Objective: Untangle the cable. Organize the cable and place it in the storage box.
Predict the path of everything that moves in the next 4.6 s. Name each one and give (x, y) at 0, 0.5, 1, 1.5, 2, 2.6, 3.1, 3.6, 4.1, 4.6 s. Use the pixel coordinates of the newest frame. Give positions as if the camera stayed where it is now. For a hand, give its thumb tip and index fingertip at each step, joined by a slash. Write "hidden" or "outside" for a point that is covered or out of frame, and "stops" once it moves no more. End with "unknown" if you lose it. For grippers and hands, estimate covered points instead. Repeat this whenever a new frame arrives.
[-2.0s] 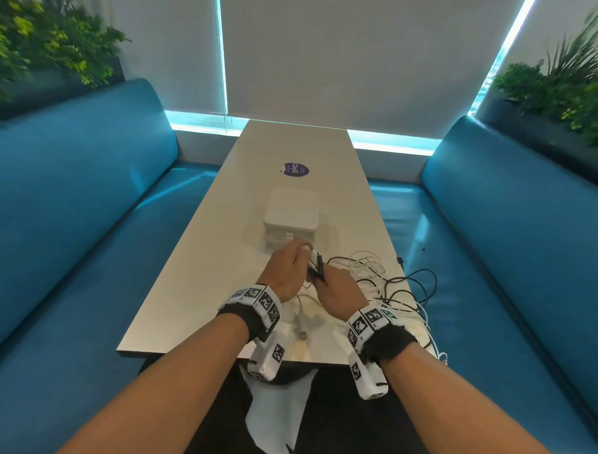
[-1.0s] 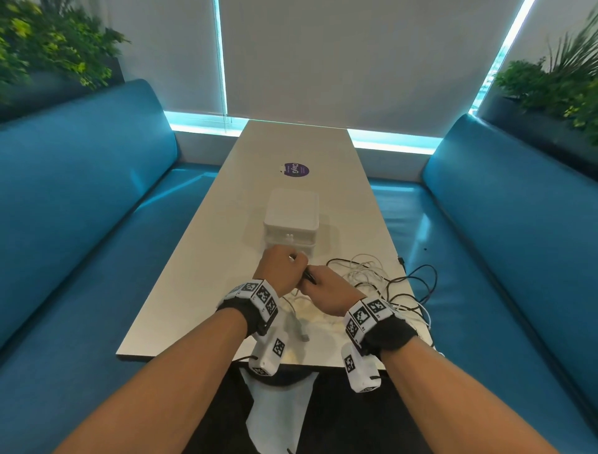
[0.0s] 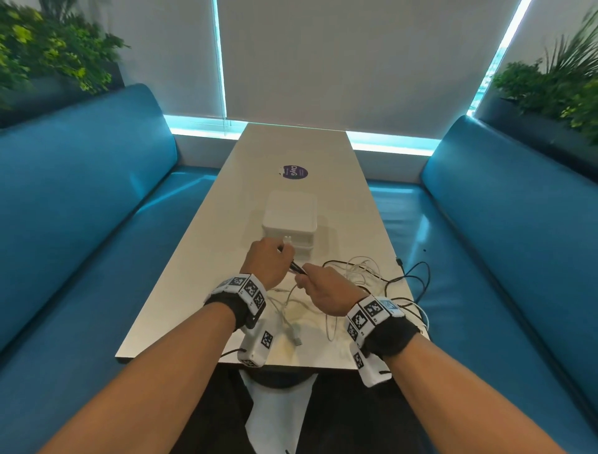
bundle of black and white cables: (364, 277) (365, 277) (366, 280) (303, 274) (305, 296) (309, 297) (292, 293) (290, 292) (297, 293) (298, 284)
left hand: (289, 242)/(284, 262) (293, 241)/(288, 275) (304, 238)/(301, 257) (268, 214)/(286, 239) (236, 213)/(239, 225) (218, 205)/(222, 221) (192, 203)/(198, 217) (183, 198)/(191, 212) (168, 191)/(178, 206) (155, 194)/(166, 211)
right hand: (298, 275)/(301, 284) (303, 259)/(305, 269) (300, 258)/(296, 264) (307, 292)/(303, 283) (319, 283)/(334, 297) (367, 292)/(375, 291) (332, 291)/(331, 265) (348, 295)/(352, 283) (398, 303)/(394, 297) (413, 300)/(407, 301)

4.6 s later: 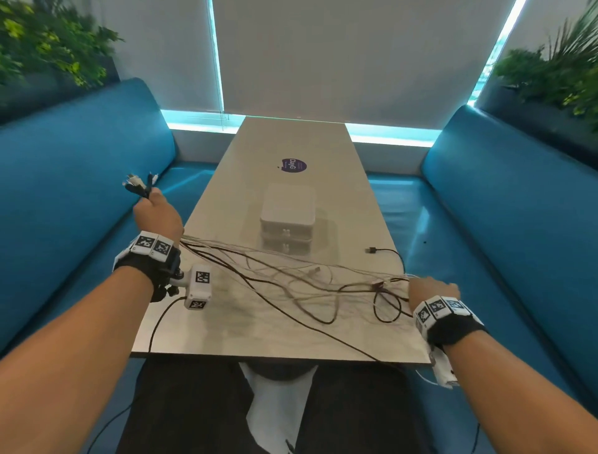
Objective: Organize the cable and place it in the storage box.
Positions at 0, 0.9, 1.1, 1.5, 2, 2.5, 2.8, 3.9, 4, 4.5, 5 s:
bundle of black and white cables: (297, 277) (295, 291) (299, 290) (308, 289) (317, 291) (297, 282) (271, 267) (293, 247) (298, 252) (308, 252) (313, 263)
left hand: (152, 188)/(163, 205) (167, 191)/(178, 203) (164, 187)/(175, 200) (167, 182)/(179, 193) (179, 188)/(190, 200) (216, 175)/(223, 187) (232, 151)/(238, 173) (131, 123)/(145, 137) (142, 127)/(156, 143) (152, 139)/(164, 154) (165, 140)/(179, 153)
right hand: (412, 291)/(406, 292) (360, 306)/(354, 296) (401, 294)/(405, 293) (425, 298)/(419, 284) (432, 308)/(427, 304) (303, 263)/(313, 235) (225, 233)/(244, 204) (411, 297)/(412, 292) (404, 302)/(416, 288) (441, 307)/(439, 310) (434, 333)/(456, 336)

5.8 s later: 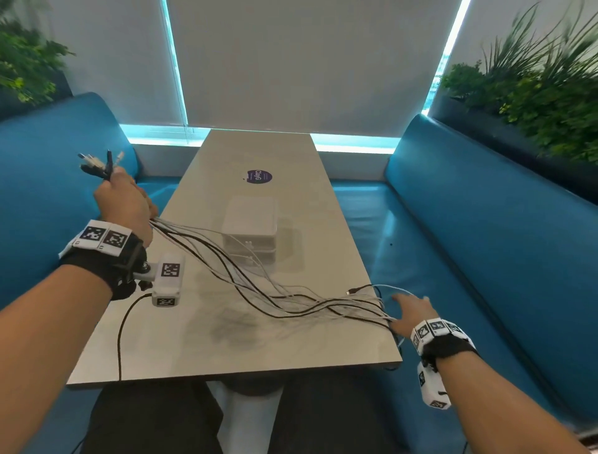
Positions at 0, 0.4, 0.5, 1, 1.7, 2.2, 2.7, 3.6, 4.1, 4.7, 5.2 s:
bundle of black and white cables: (271, 295) (273, 295) (274, 294) (275, 294) (260, 290) (230, 285) (232, 253) (274, 275) (273, 301) (282, 305) (283, 303)
left hand: (119, 170)/(132, 182) (129, 175)/(141, 187) (129, 175)/(142, 187) (128, 174)/(143, 187) (169, 174)/(178, 191) (181, 186)/(187, 207) (131, 191)/(138, 204) (84, 183)/(96, 190) (114, 176)/(127, 188) (133, 187)/(146, 201) (155, 176)/(165, 194)
right hand: (386, 321)/(392, 298) (402, 325)/(393, 315) (402, 325)/(400, 309) (393, 333)/(408, 315) (305, 265)/(317, 254) (202, 253)/(209, 261) (241, 266)/(257, 278) (422, 322)/(428, 333) (397, 303)/(390, 306) (405, 323)/(412, 326) (395, 325)/(413, 306)

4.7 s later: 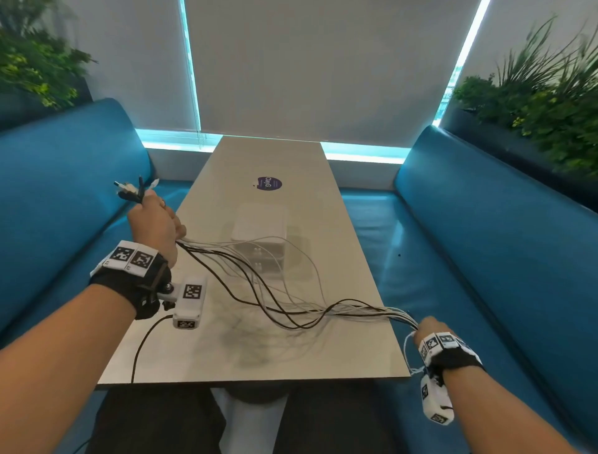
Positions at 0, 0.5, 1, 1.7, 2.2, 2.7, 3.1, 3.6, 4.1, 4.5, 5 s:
bundle of black and white cables: (290, 314) (291, 312) (270, 297) (249, 315) (236, 303) (256, 307) (258, 297) (262, 296) (250, 269) (247, 274) (239, 285)
left hand: (149, 192)/(160, 206) (171, 182)/(179, 199) (182, 191)/(188, 207) (169, 214)/(173, 229) (213, 251)/(210, 271) (258, 326)/(244, 326) (251, 302)/(243, 310) (261, 302)/(247, 305) (226, 264)/(217, 275) (260, 267)/(248, 293) (230, 246)/(244, 275)
right hand: (413, 337)/(421, 340) (404, 339)/(423, 320) (287, 240)/(289, 217) (217, 281)/(225, 295) (238, 307)/(251, 311) (257, 322)/(266, 326) (263, 305)/(270, 308) (263, 302)/(268, 301) (272, 290)/(282, 295) (255, 296)/(259, 300) (264, 312)/(271, 310)

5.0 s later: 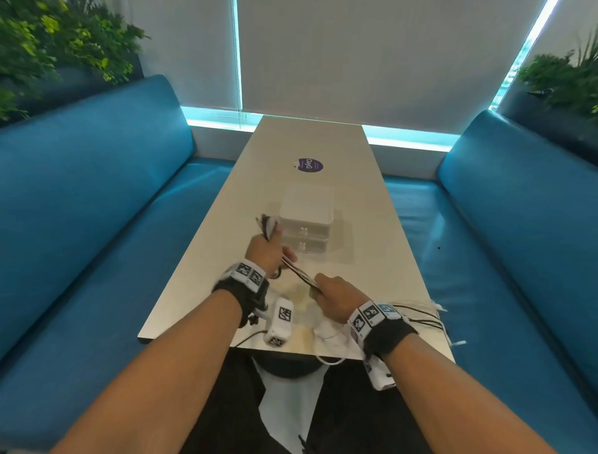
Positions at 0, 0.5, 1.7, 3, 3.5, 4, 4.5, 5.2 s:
bundle of black and white cables: (288, 262) (278, 271) (276, 280) (315, 271) (296, 250) (300, 260) (289, 250) (278, 246)
left hand: (282, 223)/(293, 252) (249, 208)/(253, 231) (281, 229)/(274, 254) (317, 277)/(305, 278) (292, 247)/(287, 261) (331, 260)/(317, 275) (300, 227)/(303, 249) (284, 215)/(293, 238)
right hand: (310, 290)/(316, 289) (349, 300)/(357, 294) (300, 298)/(307, 301) (325, 298)/(328, 293) (324, 280)/(328, 283) (312, 293)/(311, 292) (293, 273)/(291, 261) (299, 282)/(307, 291)

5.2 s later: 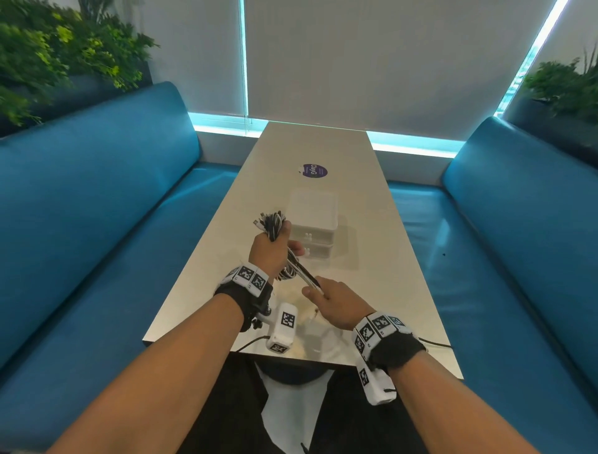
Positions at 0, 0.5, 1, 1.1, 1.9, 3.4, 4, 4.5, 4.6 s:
bundle of black and white cables: (282, 251) (282, 250) (285, 249) (284, 249) (302, 278) (316, 286) (299, 256) (289, 261) (295, 264)
left hand: (289, 220)/(298, 243) (287, 218)/(295, 233) (297, 220)/(294, 249) (300, 222)/(296, 248) (321, 289)/(303, 283) (309, 298)/(304, 294) (312, 259)/(293, 267) (319, 256)/(301, 274) (328, 263)/(311, 275)
right hand: (303, 287)/(311, 296) (300, 292)/(311, 301) (294, 301)/(304, 306) (294, 300)/(302, 306) (299, 308)/(304, 308) (312, 299)/(319, 293) (319, 281)/(322, 285) (318, 268)/(316, 275) (314, 274)/(312, 276)

